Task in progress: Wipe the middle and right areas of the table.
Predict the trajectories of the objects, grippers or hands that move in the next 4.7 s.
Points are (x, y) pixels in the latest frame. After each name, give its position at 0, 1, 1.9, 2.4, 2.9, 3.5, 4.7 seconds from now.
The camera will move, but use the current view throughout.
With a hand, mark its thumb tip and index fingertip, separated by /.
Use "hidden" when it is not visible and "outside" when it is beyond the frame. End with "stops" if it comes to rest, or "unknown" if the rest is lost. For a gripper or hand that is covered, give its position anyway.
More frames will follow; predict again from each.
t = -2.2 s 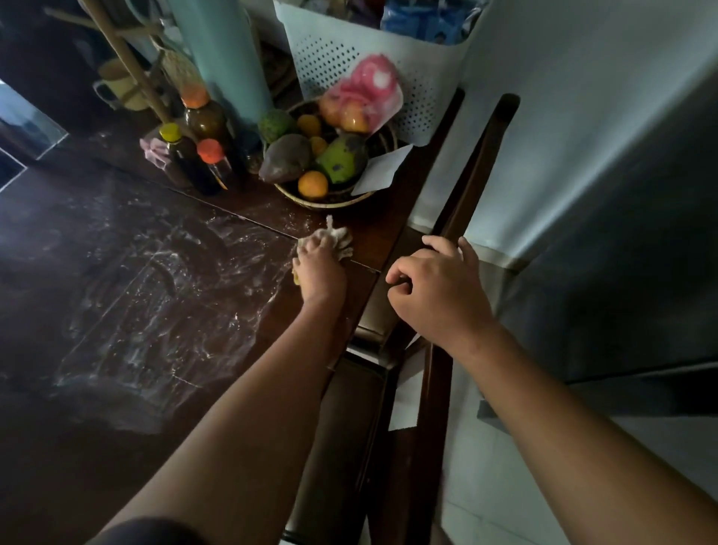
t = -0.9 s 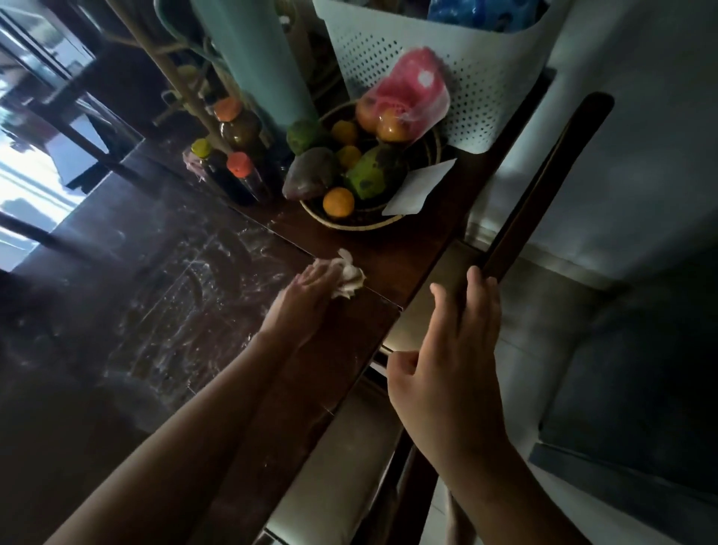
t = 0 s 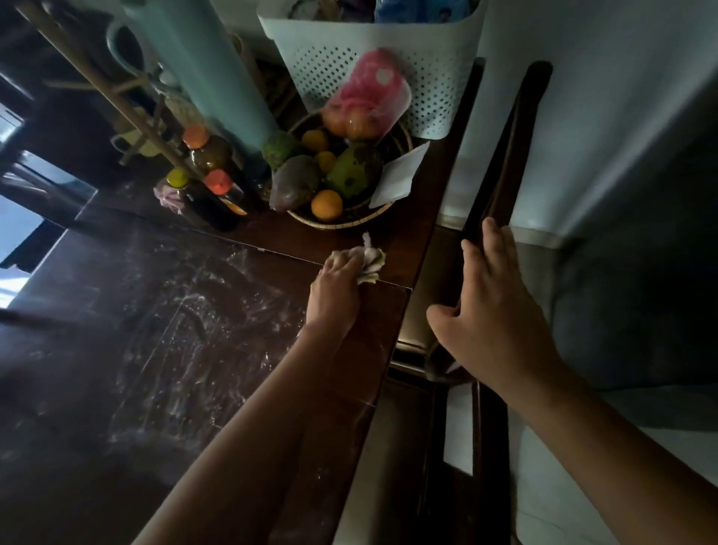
crumpled yellowish-white cloth: (366, 263) (341, 485) outside (205, 503) (128, 422) (152, 404) (171, 492)
left hand: (351, 279)/(363, 252) (304, 499)/(349, 482) outside (189, 534)/(205, 491) (126, 466)/(127, 421) (147, 439)/(153, 403) (155, 540)/(158, 483)
right hand: (438, 297)/(468, 233) (439, 297)/(469, 235) (304, 441)/(321, 382) (276, 438)/(308, 382) (270, 440)/(309, 382) (273, 438)/(307, 382) (274, 433)/(306, 381)

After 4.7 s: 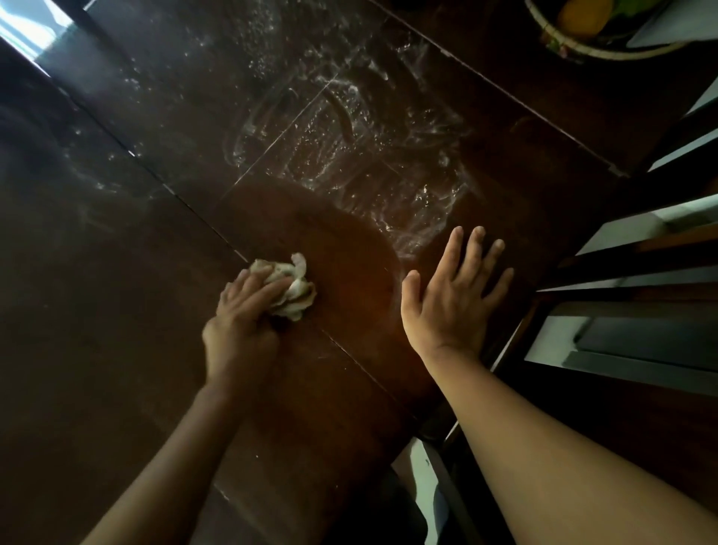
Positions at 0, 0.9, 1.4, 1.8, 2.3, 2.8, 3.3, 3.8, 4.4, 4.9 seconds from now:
crumpled yellowish-white cloth: (288, 288) (374, 191) (419, 161) (443, 214) (482, 164) (332, 221) (298, 328) (366, 442) (480, 336) (479, 281)
left hand: (266, 324)/(281, 274) (344, 213)/(378, 171) (415, 182)/(415, 139) (403, 224)/(456, 206) (445, 183)/(488, 154) (292, 235)/(336, 203) (271, 358)/(299, 312) (367, 485)/(373, 430) (461, 361)/(497, 309) (471, 301)/(483, 265)
right hand: (415, 273)/(463, 233) (427, 269)/(463, 231) (425, 267)/(460, 237) (426, 266)/(461, 236) (430, 274)/(465, 236) (425, 291)/(459, 236) (432, 283)/(453, 232) (407, 317)/(439, 248) (512, 278)/(514, 206) (514, 275)/(513, 206)

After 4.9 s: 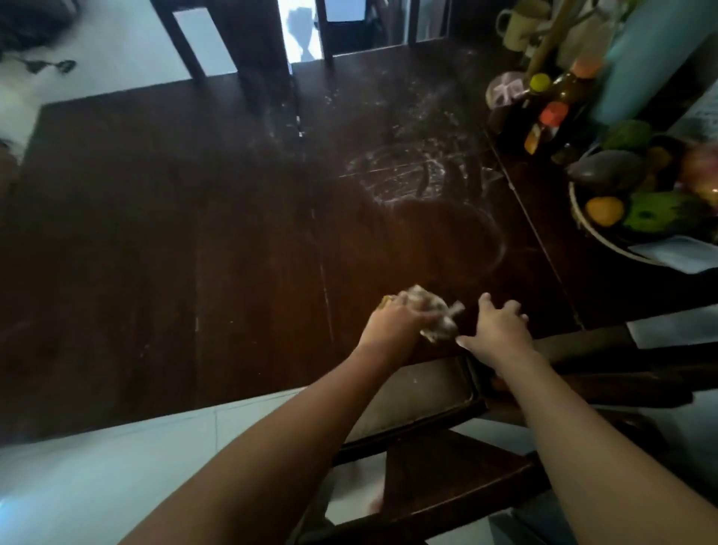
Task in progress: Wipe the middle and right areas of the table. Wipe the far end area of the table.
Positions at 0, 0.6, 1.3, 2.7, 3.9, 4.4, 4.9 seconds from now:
crumpled yellowish-white cloth: (433, 314) (192, 369) (106, 346) (65, 195) (154, 153) (215, 150) (217, 109)
left hand: (419, 321)/(443, 307) (170, 406)/(199, 364) (89, 376)/(110, 339) (44, 208)/(71, 183) (151, 131)/(159, 142) (179, 98)/(200, 94) (187, 97)/(208, 95)
right hand: (461, 333)/(489, 292) (273, 342)/(282, 297) (177, 329)/(209, 289) (142, 272)/(187, 256) (128, 188)/(155, 182) (201, 159)/(225, 148) (204, 122)/(222, 106)

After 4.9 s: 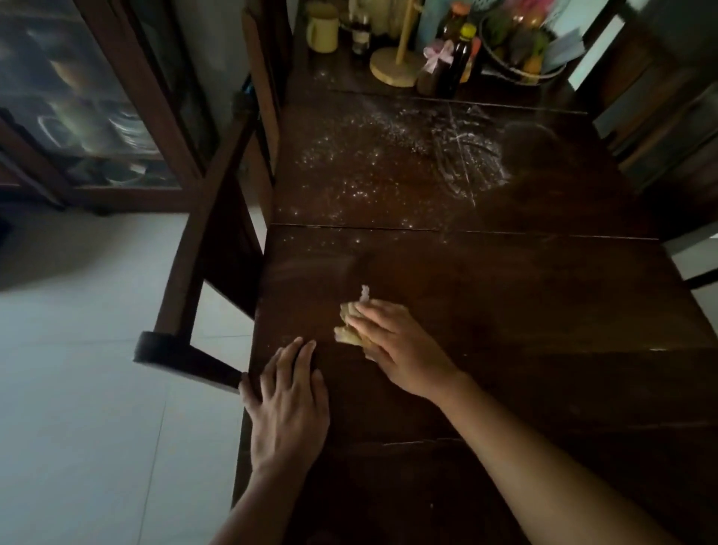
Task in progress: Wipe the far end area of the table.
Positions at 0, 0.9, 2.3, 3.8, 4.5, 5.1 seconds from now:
crumpled yellowish-white cloth: (352, 323) (392, 330) (298, 268) (456, 226) (384, 203) (398, 244)
left hand: (315, 371)/(307, 341) (335, 354)/(320, 313) (288, 212)/(294, 211) (290, 232)/(304, 189) (296, 226)/(304, 189) (350, 256)/(384, 212)
right hand: (369, 347)/(351, 314) (376, 350)/(389, 315) (310, 294)/(292, 251) (441, 240)/(458, 215) (379, 227)/(370, 199) (400, 262)/(411, 230)

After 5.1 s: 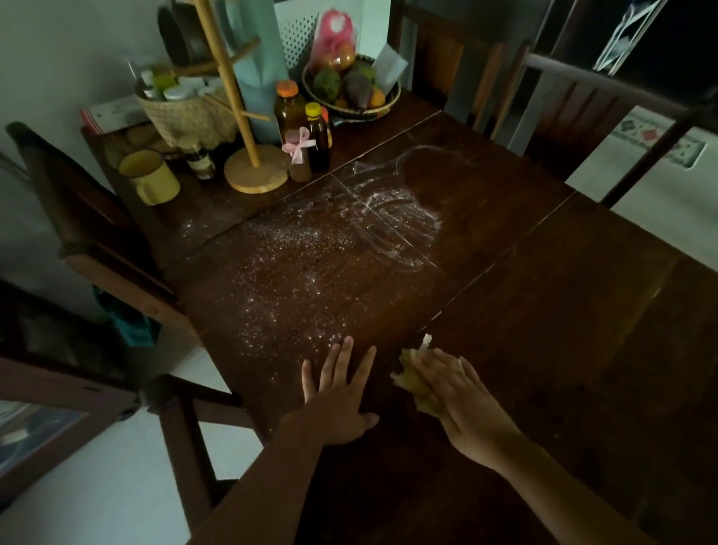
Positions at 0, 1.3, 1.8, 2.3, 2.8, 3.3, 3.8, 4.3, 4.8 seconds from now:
crumpled yellowish-white cloth: (417, 375) (341, 363) (296, 392) (242, 373) (258, 399) (244, 360) (354, 253) (393, 195) (414, 178)
left hand: (377, 418)/(373, 345) (324, 350)/(321, 327) (226, 345)/(206, 291) (225, 348)/(198, 295) (226, 348)/(198, 295) (226, 348)/(199, 295) (299, 334)/(330, 301) (301, 334)/(332, 295) (301, 334)/(333, 293)
right hand: (433, 391)/(419, 352) (375, 363)/(333, 354) (323, 386)/(285, 375) (273, 382)/(227, 362) (286, 407)/(239, 392) (275, 376)/(235, 343) (369, 274)/(349, 244) (407, 213)/(395, 185) (422, 189)/(418, 167)

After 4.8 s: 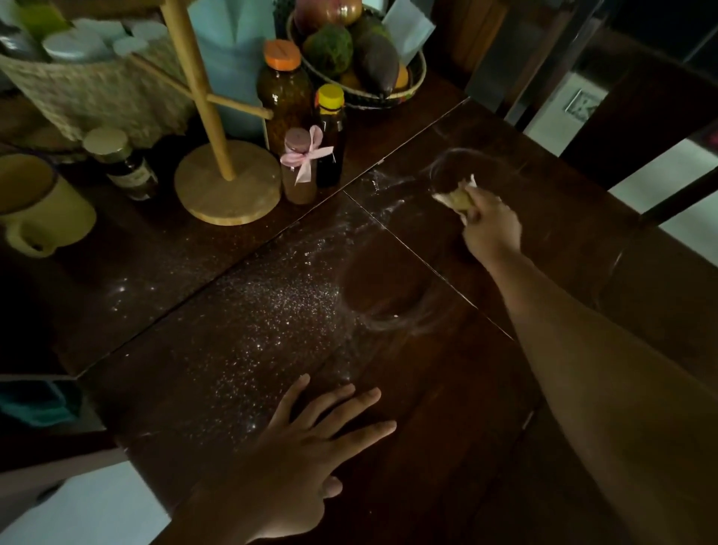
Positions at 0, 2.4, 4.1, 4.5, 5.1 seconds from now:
crumpled yellowish-white cloth: (460, 199) (380, 305) (152, 309) (127, 354) (253, 295)
left hand: (342, 477)/(397, 419) (345, 502)/(395, 416) unknown
right hand: (472, 216)/(465, 184) (417, 302)/(371, 283) (177, 295)/(130, 296) (154, 340)/(108, 350) (275, 294)/(240, 281)

